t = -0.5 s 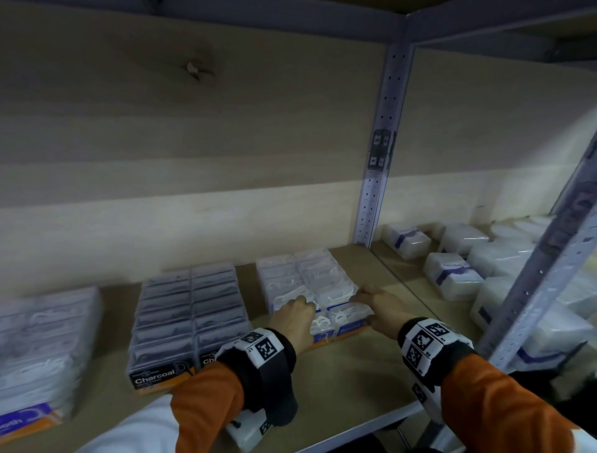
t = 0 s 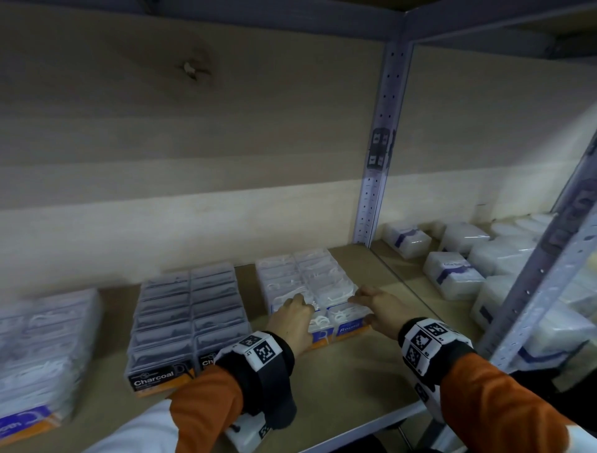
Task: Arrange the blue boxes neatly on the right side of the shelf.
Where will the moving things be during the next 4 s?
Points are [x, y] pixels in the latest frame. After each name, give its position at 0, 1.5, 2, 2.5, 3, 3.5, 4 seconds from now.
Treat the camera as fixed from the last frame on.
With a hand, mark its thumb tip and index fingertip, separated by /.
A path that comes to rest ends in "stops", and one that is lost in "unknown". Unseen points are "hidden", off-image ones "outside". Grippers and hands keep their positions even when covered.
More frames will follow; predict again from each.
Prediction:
right hand: [364, 316]/[343, 293] [354, 322]/[339, 282] [353, 320]/[340, 281] [352, 321]/[339, 282] [351, 321]/[338, 283] [349, 316]/[335, 280] [350, 315]/[335, 278]

